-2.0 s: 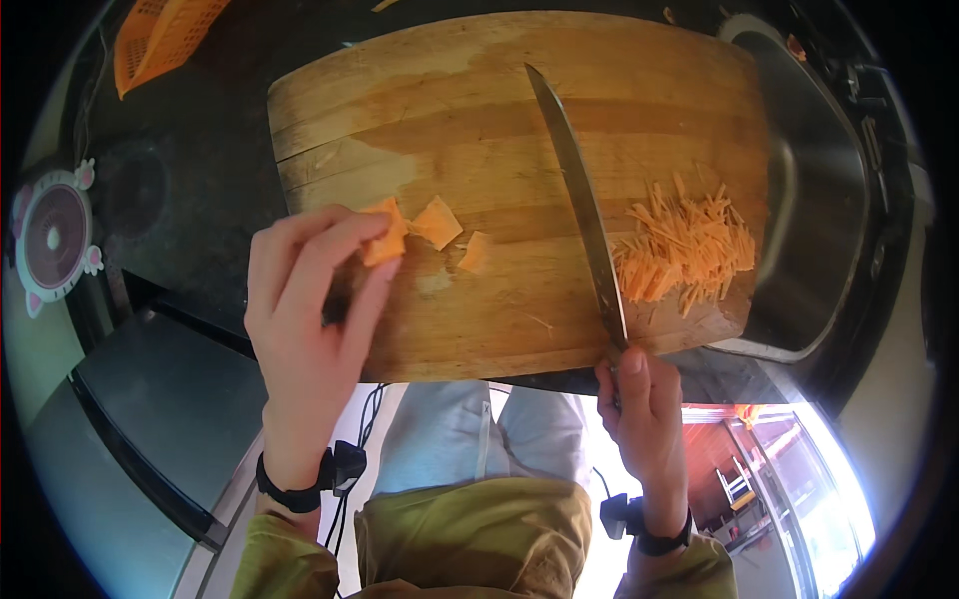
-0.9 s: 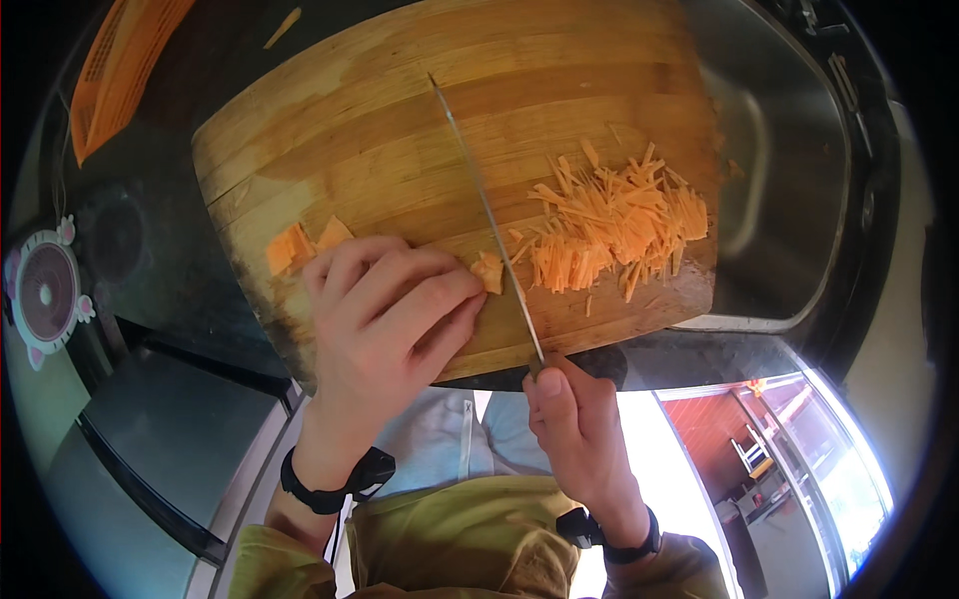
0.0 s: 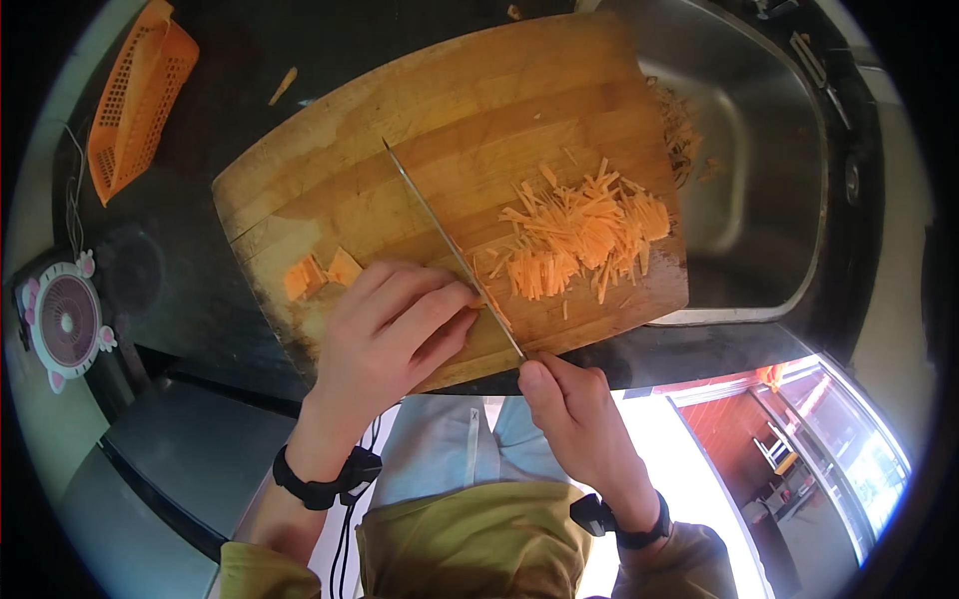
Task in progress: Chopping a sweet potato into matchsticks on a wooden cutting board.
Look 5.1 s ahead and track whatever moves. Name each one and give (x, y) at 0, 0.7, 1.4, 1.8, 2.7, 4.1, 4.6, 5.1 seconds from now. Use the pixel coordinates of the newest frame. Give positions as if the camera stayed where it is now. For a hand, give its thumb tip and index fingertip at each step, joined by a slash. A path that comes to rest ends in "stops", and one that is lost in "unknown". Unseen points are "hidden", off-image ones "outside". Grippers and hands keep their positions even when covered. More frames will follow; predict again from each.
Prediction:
large kitchen knife: (460, 258) (460, 258) (451, 246) (430, 256) (429, 249) (415, 250) stops
left hand: (456, 318)/(465, 294) (447, 314)/(453, 298) (454, 310)/(459, 299) (442, 326)/(443, 310) (434, 317)/(437, 310) (439, 315)/(441, 299) (434, 315)/(433, 301) (430, 318)/(423, 308)
right hand: (521, 366)/(534, 394) (504, 364)/(498, 393) (496, 357)/(501, 378) (470, 368)/(476, 384) (466, 363)/(480, 378) (442, 362)/(462, 383) (438, 354)/(459, 374) (440, 354)/(461, 375)

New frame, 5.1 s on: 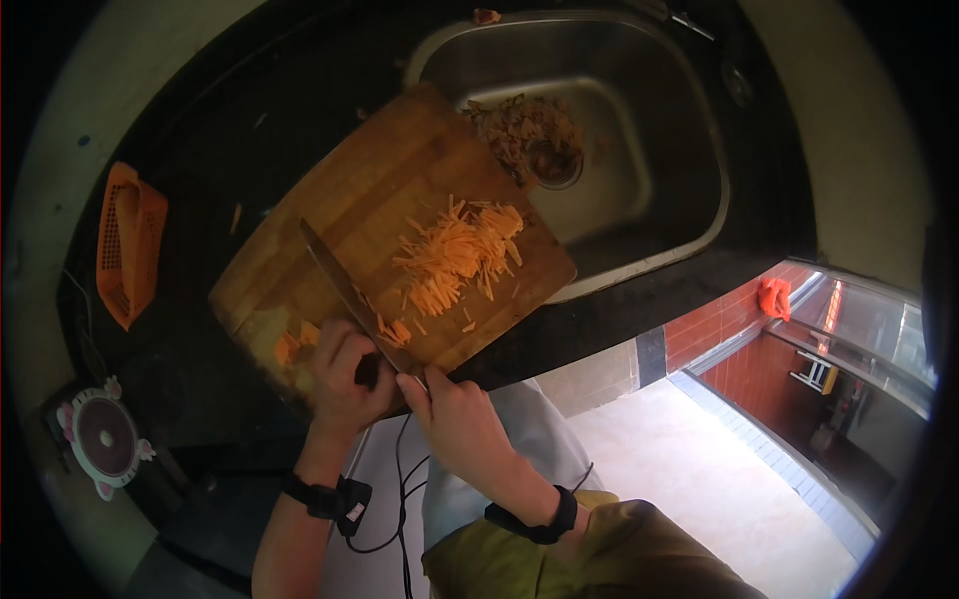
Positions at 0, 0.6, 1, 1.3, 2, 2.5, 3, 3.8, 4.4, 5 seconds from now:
large kitchen knife: (357, 304) (439, 273) (409, 299) (404, 280) (420, 264) (423, 264) (407, 315) (395, 347) (384, 332) (403, 301)
square sweet potato slice: (310, 332) (310, 332) (310, 332) (310, 332) (310, 332) (308, 332) (400, 360) hidden hidden (398, 345)
left hand: (389, 354)/(376, 346) (298, 374)/(281, 366) (282, 371)/(268, 346) (302, 372)/(281, 341) (311, 351)/(297, 317) (302, 341)/(293, 315) (391, 378)/(389, 362) (376, 381)/(376, 363) (378, 374)/(378, 352) (380, 383)/(381, 370)
right hand: (403, 379)/(431, 395) (478, 370)/(491, 418) (450, 379)/(477, 420) (441, 371)/(473, 401) (460, 356)/(476, 399) (469, 364)/(489, 396) (461, 396)/(487, 416) (467, 423)/(502, 421) (446, 423)/(470, 429) (455, 397)/(467, 414)

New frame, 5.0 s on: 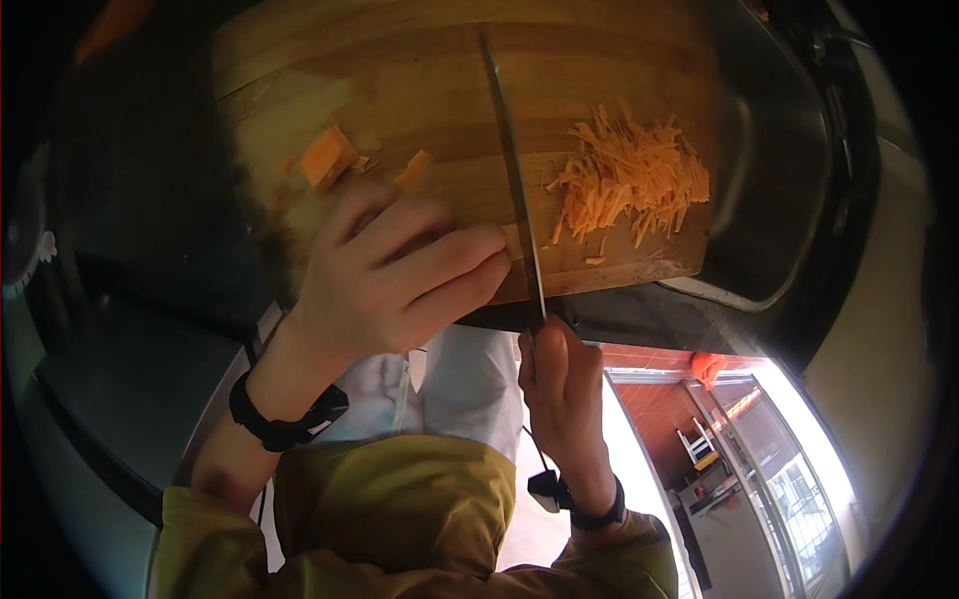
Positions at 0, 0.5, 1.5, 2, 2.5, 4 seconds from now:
large kitchen knife: (518, 187) (528, 183) (519, 187) (522, 175) (496, 175) (480, 175)
left hand: (456, 275)/(476, 262) (460, 278)/(480, 264) (415, 286)/(444, 265) (390, 259)/(415, 247) (405, 271)/(429, 251) (397, 272)/(416, 247)
right hand: (537, 333)/(520, 351) (551, 324)/(532, 356) (544, 332)/(526, 351) (527, 339)/(514, 350) (517, 336)/(508, 346) (493, 334)/(480, 348)

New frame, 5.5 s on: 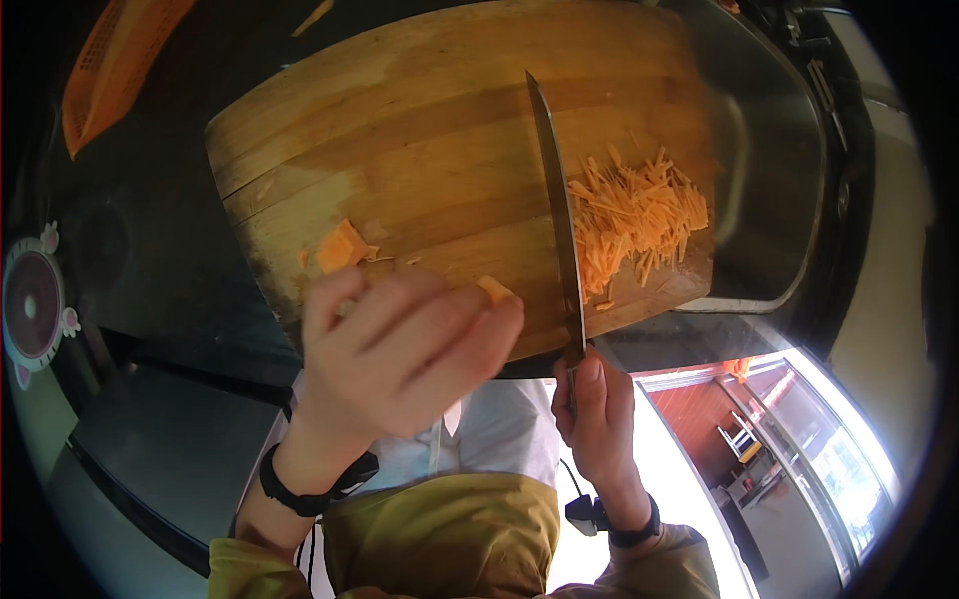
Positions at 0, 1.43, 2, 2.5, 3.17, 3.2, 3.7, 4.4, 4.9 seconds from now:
large kitchen knife: (562, 225) (504, 254) (570, 231) (501, 240) (498, 239) (499, 238) (623, 216) (529, 240) (525, 245)
small narrow sweet potato slice: (496, 289) (518, 273) (498, 272) (497, 272) hidden hidden hidden hidden hidden
left hand: (464, 313)/(486, 303) (378, 288)/(369, 240) (461, 293)/(488, 276) (453, 295)/(477, 281) (459, 292)/(476, 277) (461, 292)/(476, 274) (497, 263)/(520, 242) (494, 292)/(506, 280) (484, 291)/(497, 279)
right hand: (579, 355)/(561, 395) (559, 367)/(557, 385) (611, 360)/(583, 405) (553, 358)/(551, 392) (543, 357)/(549, 396) (541, 358)/(551, 393) (636, 353)/(583, 399) (578, 364)/(568, 387) (571, 371)/(563, 385)

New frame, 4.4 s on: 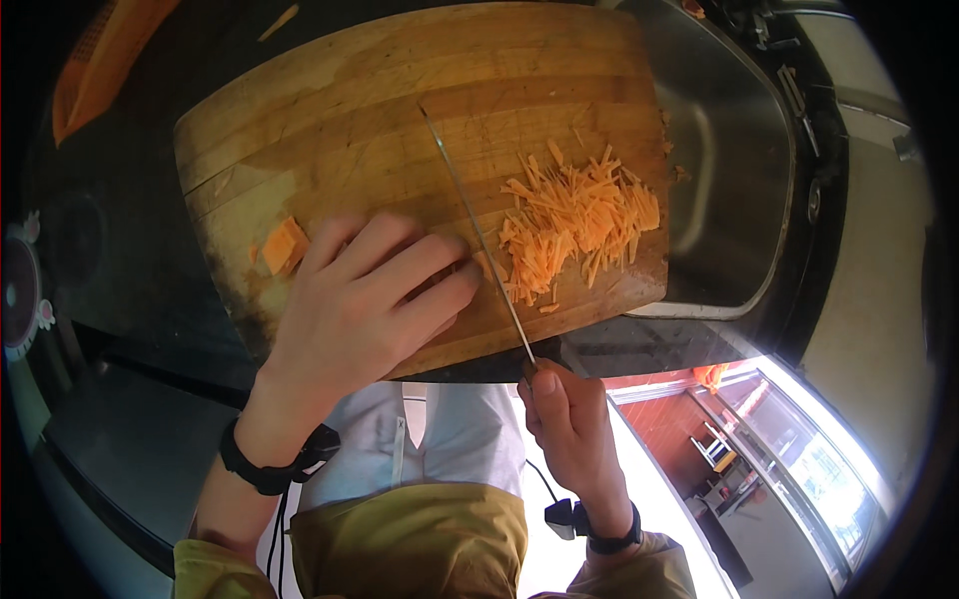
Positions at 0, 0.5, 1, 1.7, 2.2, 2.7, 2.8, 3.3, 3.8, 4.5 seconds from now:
large kitchen knife: (481, 244) (478, 249) (494, 280) (452, 289) (474, 267) (464, 248) (464, 250) (461, 242) (516, 205) (473, 213)
stack of sweet potato slices: (285, 244) (285, 244) (285, 244) (285, 244) (285, 244) (285, 244) (285, 244) (285, 244) (290, 237) (297, 228)
left hand: (442, 294)/(452, 282) (433, 293)/(443, 281) (433, 307)/(452, 289) (422, 312)/(428, 297) (423, 296)/(430, 279) (425, 299)/(442, 265) (426, 299)/(443, 265) (430, 293)/(447, 256) (359, 183)/(356, 171) (309, 209)/(297, 146)
right hand: (531, 370)/(523, 393) (524, 376)/(518, 392) (528, 402)/(520, 432) (479, 394)/(476, 412) (493, 369)/(477, 400) (499, 350)/(485, 392) (501, 352)/(487, 394) (487, 347)/(475, 373) (542, 288)/(518, 340) (498, 305)/(495, 341)

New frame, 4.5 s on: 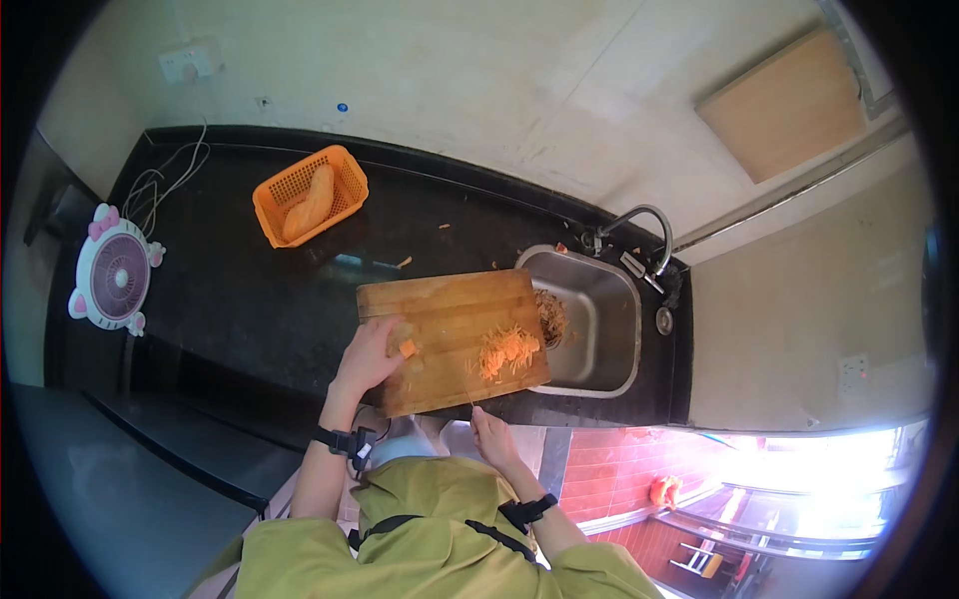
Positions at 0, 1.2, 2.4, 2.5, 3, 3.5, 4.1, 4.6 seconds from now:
large kitchen knife: (463, 364) (443, 370) (442, 373) (442, 375) (463, 394) (448, 382) (452, 375) (458, 375)
left hand: (398, 347)/(396, 319) (408, 359)/(403, 346) (404, 357)/(401, 344) (404, 358)/(402, 347) (458, 377)/(457, 369) (449, 387)/(450, 368) (438, 375)/(450, 361) (441, 381)/(451, 367)
right hand: (476, 407)/(475, 433) (466, 413)/(469, 437) (467, 415)/(469, 441) (467, 415)/(469, 440) (483, 431)/(483, 455) (489, 428)/(498, 440) stops

